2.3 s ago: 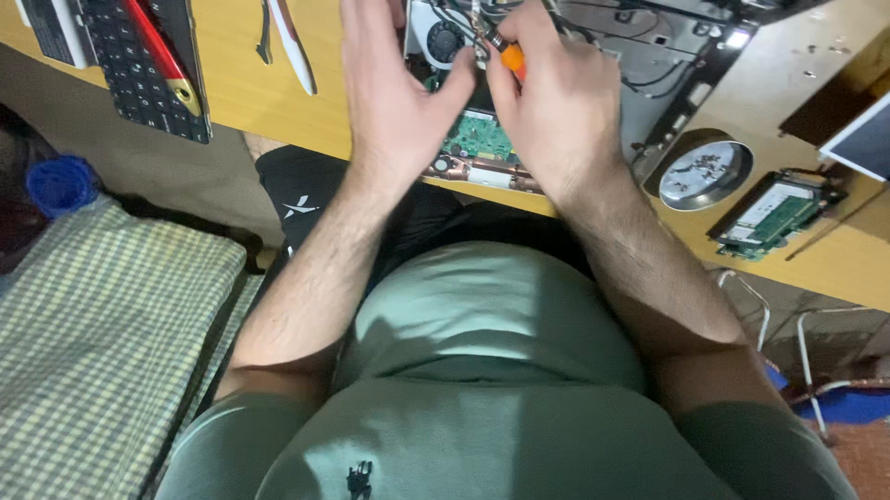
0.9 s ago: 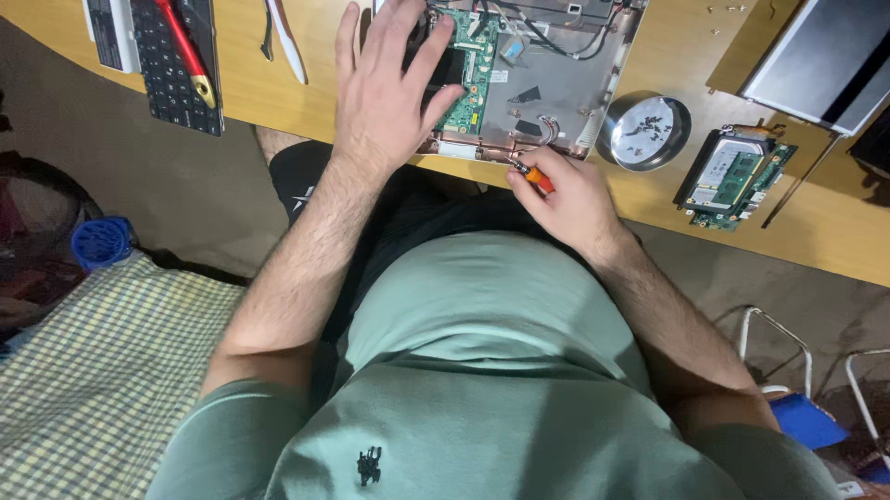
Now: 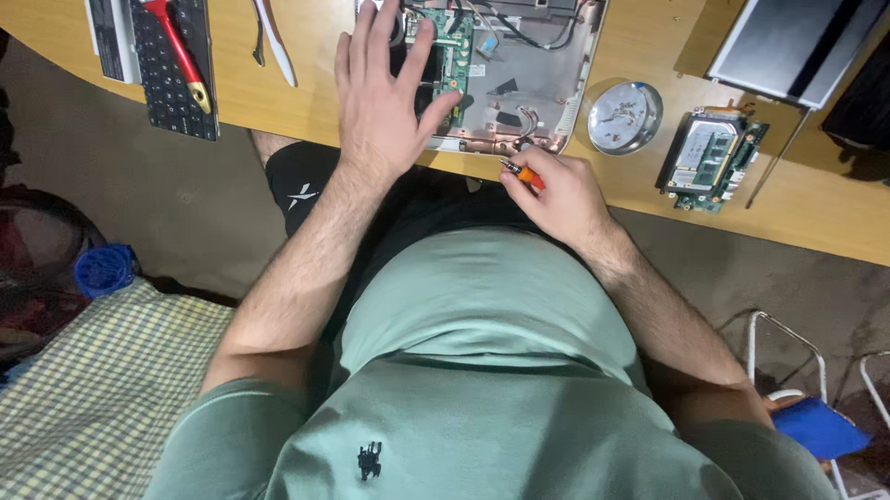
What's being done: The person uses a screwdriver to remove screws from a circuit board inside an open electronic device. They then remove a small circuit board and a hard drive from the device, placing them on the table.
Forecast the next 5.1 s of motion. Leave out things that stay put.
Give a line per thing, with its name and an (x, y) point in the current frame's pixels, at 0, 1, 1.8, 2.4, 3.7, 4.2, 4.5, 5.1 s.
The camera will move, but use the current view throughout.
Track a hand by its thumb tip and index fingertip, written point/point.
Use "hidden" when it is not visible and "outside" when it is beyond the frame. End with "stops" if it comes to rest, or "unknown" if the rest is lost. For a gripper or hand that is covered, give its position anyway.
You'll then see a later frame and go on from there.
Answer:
orange-handled screwdriver: (526, 174) (600, 96) (530, 81) (519, 89) (488, 32) (501, 75) (492, 85) (499, 119)
left hand: (460, 89)/(429, 20) (446, 64)/(437, 51) (461, 20)/(439, 18) (433, 41)/(424, 41) (441, 24)/outside (454, 35)/(445, 29) (451, 37)/(437, 45) (450, 17)/(451, 21)
right hand: (505, 174)/(514, 167) (594, 108)/(597, 86) (528, 94)/(538, 69) (491, 85)/(500, 69) (493, 25)/outside (491, 59)/(491, 47) (493, 72)/(475, 54) (492, 94)/(488, 90)

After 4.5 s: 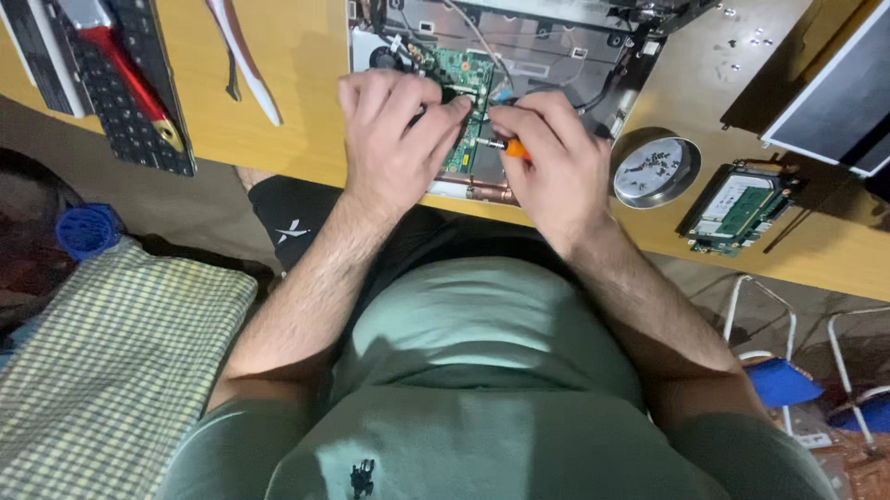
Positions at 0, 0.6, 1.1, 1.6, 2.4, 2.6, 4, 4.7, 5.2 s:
orange-handled screwdriver: (515, 147) (520, 190) (514, 196) (513, 197) (524, 77) (517, 74) (508, 62) (501, 61) (515, 75)
left hand: (470, 99)/(453, 109) (470, 75)/(471, 82) (471, 73)/(470, 83) (472, 74)/(468, 82) (462, 74)/(463, 73) (463, 72)/(461, 69) (458, 73)/(453, 78) (459, 75)/(454, 80) (441, 94)/(431, 97)
right hand: (515, 127)/(497, 114) (513, 158)/(509, 155) (510, 164)/(499, 165) (504, 170)/(495, 167) (488, 76)/(516, 64) (485, 78)/(511, 64) (484, 83)/(504, 49) (486, 84)/(502, 55) (481, 72)/(508, 65)

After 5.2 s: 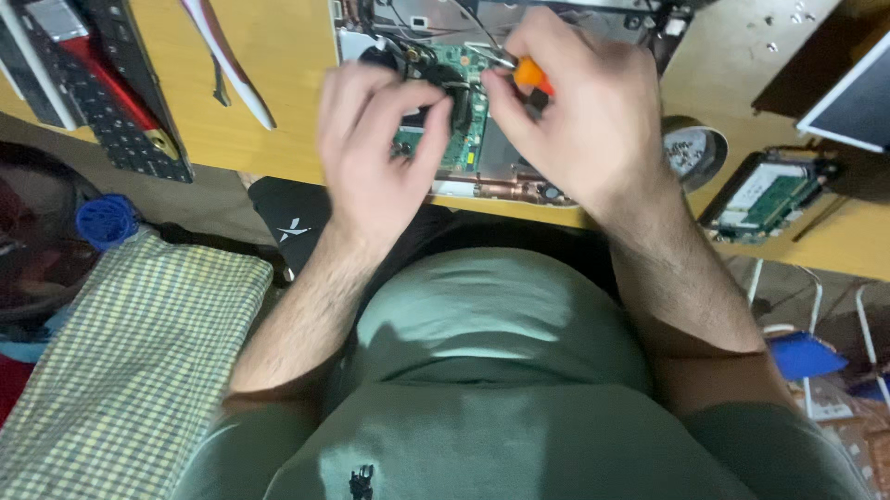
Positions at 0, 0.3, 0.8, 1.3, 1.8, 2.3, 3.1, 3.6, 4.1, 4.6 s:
orange-handled screwdriver: (526, 72) (547, 191) (488, 173) (457, 123) (455, 121) (450, 125) (441, 98) (434, 89) stops
left hand: (443, 98)/(433, 101) (421, 133)/(400, 123) (400, 116)/(398, 113) (409, 99)/(395, 95) (397, 92)/(402, 85) (396, 90)/(399, 85) (387, 90)/(378, 84) (382, 91)/(375, 93) (382, 92)/(377, 96) (382, 89)/(374, 102)
right hand: (488, 69)/(518, 62) (500, 184)/(509, 181) (466, 162)/(452, 150) (459, 127)/(446, 108) (461, 112)/(439, 98) (445, 117)/(432, 94) (443, 88)/(439, 87) (463, 81)/(463, 101) (452, 78)/(462, 98) (456, 78)/(460, 89)

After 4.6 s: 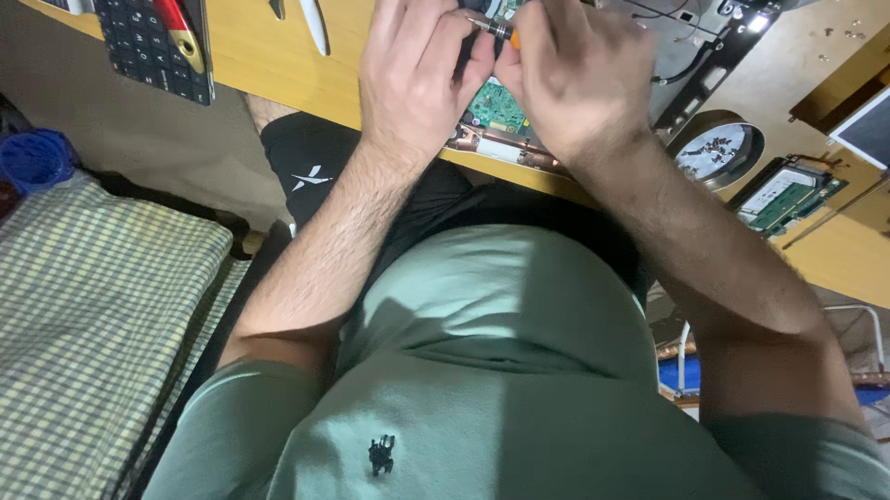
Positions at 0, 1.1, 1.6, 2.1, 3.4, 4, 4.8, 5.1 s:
orange-handled screwdriver: (513, 37) (563, 212) (562, 211) (561, 207) (556, 208) (554, 206) (558, 211) (588, 270)
left hand: (481, 19)/(465, 33) (526, 86)/(526, 49) (534, 84)/(518, 38) (547, 95)/(543, 46) (531, 84)/(523, 12) (534, 79)/(536, 8) (513, 125)/(501, 66) (546, 229)/(560, 218)
right hand: (531, 33)/(544, 41) (540, 209)/(549, 204) (541, 208)/(547, 204) (539, 206)/(545, 199) (537, 207)/(543, 201) (534, 206)/(542, 199) (534, 226)/(538, 203) (561, 272)/(549, 213)

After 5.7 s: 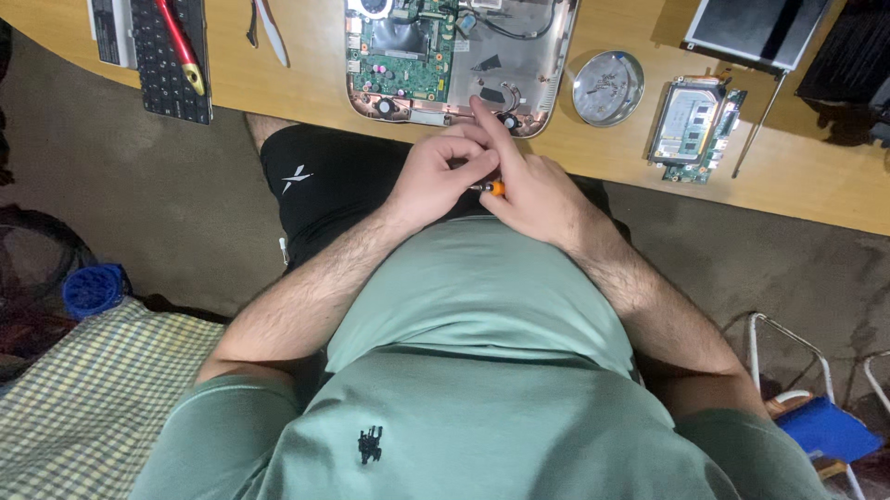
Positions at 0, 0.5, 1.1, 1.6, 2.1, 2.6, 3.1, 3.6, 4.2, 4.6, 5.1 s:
orange-handled screwdriver: (496, 187) hidden hidden hidden (594, 142) (609, 141) (578, 115) stops
round metal dish of screws: (608, 87) (608, 87) (608, 87) (608, 87) (608, 87) (610, 81) (630, 16) (623, 20) stops
small green RAM module: (702, 126) (702, 126) (702, 126) (702, 126) (702, 126) (702, 126) (702, 126) (703, 116) (679, 118) stops
left hand: (497, 158)/(496, 170) (510, 183)/(508, 165) (518, 183)/(521, 180) (525, 179)/(522, 161) (512, 159)/(511, 153) (586, 111)/(586, 108) (630, 49)/(629, 45) (610, 154)/(609, 137) (648, 145)/(676, 108) (679, 121)/(685, 91) (662, 114)/(664, 105)
right hand: (489, 196)/(475, 101) (490, 182)/(500, 185) (502, 174)/(515, 177) (517, 190)/(504, 129) (599, 151)/(603, 124) (618, 150)/(626, 128) (583, 120)/(598, 98) (671, 147)/(715, 125) (674, 128)/(700, 114) (684, 123)/(704, 113) (688, 142)/(734, 124)

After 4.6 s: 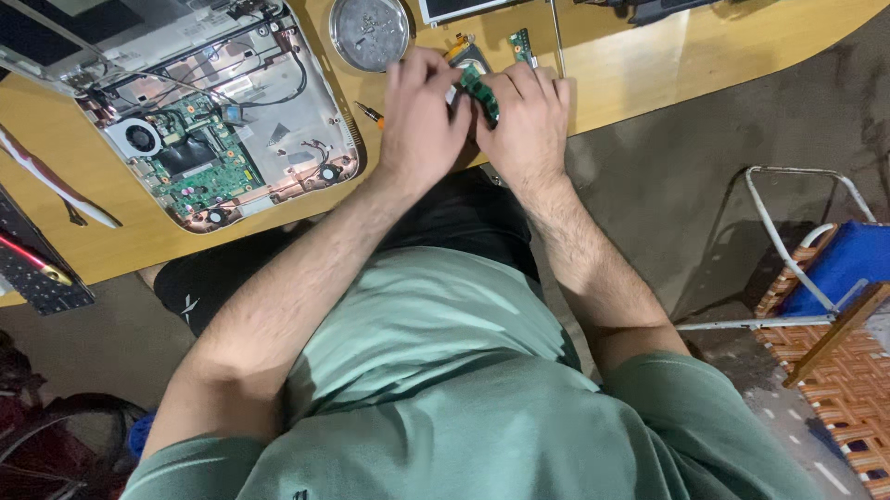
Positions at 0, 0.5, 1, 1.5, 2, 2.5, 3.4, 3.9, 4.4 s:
small green RAM module: (478, 93) (465, 101) (368, 181) (295, 219) (262, 226) (193, 208) (175, 171) (176, 169) (181, 168)
left hand: (470, 99)/(461, 67) (439, 108)/(435, 100) (349, 209)/(336, 183) (262, 244)/(245, 217) (241, 230)/(240, 216) (164, 226)/(168, 217) (234, 233)/(127, 194) (234, 232)/(132, 195) (240, 231)/(138, 198)
right hand: (476, 97)/(487, 80) (475, 121)/(497, 89) (398, 177)/(389, 151) (308, 225)/(307, 210) (261, 242)/(219, 233) (189, 220)/(177, 199) (176, 162)/(171, 161) (182, 162)/(167, 159) (181, 160)/(176, 158)

